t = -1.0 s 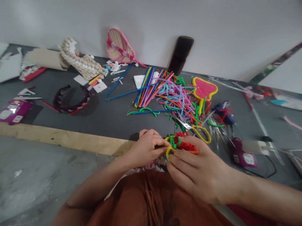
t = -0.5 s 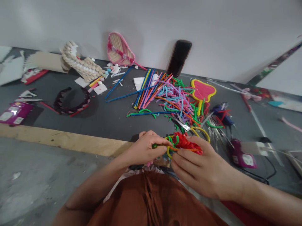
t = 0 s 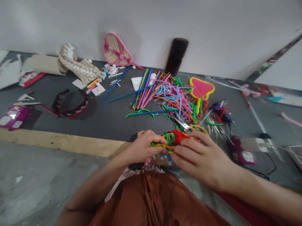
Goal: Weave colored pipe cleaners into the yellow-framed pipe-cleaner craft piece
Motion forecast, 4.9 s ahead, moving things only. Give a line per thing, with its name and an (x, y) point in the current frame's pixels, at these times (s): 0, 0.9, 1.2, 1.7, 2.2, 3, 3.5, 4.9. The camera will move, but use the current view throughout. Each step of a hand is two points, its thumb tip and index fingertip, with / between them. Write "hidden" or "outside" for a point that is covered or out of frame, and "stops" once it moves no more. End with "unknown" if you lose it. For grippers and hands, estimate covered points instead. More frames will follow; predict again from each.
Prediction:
multicolored pipe-cleaner craft piece with yellow frame: (171, 144) (170, 158) (168, 160) (167, 160) (168, 152) (174, 149) (170, 146) (170, 145)
left hand: (167, 150)/(168, 146) (165, 151)/(164, 152) (161, 152)/(164, 151) (162, 147)/(164, 150) (157, 141)/(162, 146) (161, 140)/(166, 142) (158, 140)/(165, 142) (167, 141)/(169, 143)
right hand: (179, 158)/(173, 157) (176, 151)/(173, 158) (174, 154)/(175, 157) (174, 153)/(173, 155) (170, 140)/(171, 143) (178, 136)/(177, 140) (173, 143)/(176, 144) (174, 143)/(172, 142)

